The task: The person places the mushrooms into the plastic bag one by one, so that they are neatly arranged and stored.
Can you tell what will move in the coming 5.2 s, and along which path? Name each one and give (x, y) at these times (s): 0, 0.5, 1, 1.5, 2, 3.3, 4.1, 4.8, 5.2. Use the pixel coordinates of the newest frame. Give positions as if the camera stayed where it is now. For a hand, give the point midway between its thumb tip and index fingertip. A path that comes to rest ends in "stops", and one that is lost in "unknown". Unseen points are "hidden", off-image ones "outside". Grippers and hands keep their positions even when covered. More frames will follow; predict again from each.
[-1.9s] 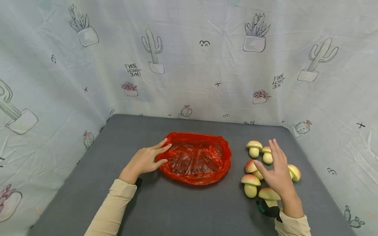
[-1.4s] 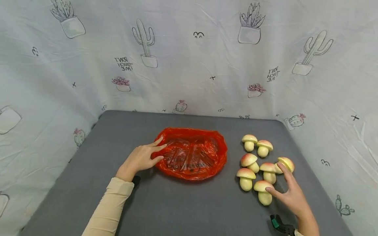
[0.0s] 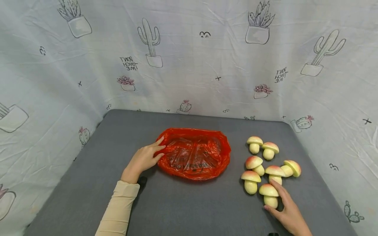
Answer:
cream toy mushroom with reddish cap: (270, 195) (271, 195) (276, 190) (262, 179) (240, 168) (190, 146) (180, 144) (177, 147) (177, 148)
right hand: (265, 194) (267, 194) (273, 190) (261, 180) (238, 168) (186, 145) (176, 143) (173, 147) (173, 147)

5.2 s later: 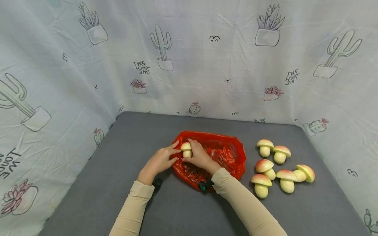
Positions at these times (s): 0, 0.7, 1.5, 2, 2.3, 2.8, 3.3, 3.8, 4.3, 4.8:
right hand: (182, 149) (189, 146) (208, 152) (235, 160) (248, 166) (257, 179) (260, 182) (261, 185) (263, 187) (263, 187)

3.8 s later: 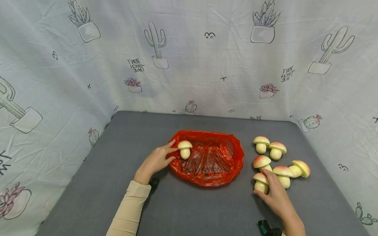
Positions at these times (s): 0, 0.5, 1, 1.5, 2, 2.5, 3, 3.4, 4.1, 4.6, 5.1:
cream toy mushroom with reddish cap: (261, 183) (263, 184) (262, 184) (259, 178) (246, 162) (228, 154) (211, 146) (203, 145) (199, 146) stops
right hand: (257, 182) (259, 184) (260, 184) (256, 177) (244, 162) (225, 154) (208, 145) (199, 144) (195, 146) stops

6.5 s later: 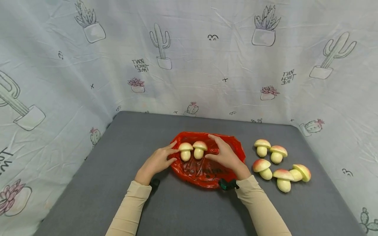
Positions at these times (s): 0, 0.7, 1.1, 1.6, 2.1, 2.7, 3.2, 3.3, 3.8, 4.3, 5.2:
cream toy mushroom with reddish cap: (283, 180) (283, 180) (283, 180) (283, 180) (283, 180) (283, 179) (283, 179) (284, 179) (282, 173) (263, 165) (227, 150)
right hand: (205, 146) (230, 149) (254, 155) (276, 165) (281, 175) (282, 179) (283, 179) (283, 178) (281, 171) (263, 166) (226, 150)

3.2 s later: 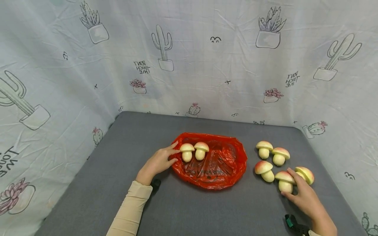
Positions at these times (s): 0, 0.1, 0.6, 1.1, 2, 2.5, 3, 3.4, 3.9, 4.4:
cream toy mushroom with reddish cap: (285, 182) (286, 182) (284, 175) (265, 168) (229, 152) (219, 151) (216, 151) stops
right hand: (285, 181) (285, 181) (283, 174) (265, 168) (227, 152) (217, 151) stops

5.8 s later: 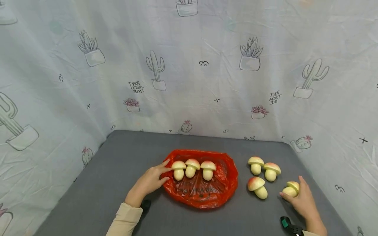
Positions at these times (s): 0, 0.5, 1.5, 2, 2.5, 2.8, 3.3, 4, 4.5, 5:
cream toy mushroom with reddish cap: (292, 189) (292, 190) (276, 178) (248, 175) (228, 169) (223, 171) stops
right hand: (292, 184) (291, 188) (273, 176) (243, 174) (223, 169) (218, 171) (217, 171) (218, 170) (250, 179) (255, 187)

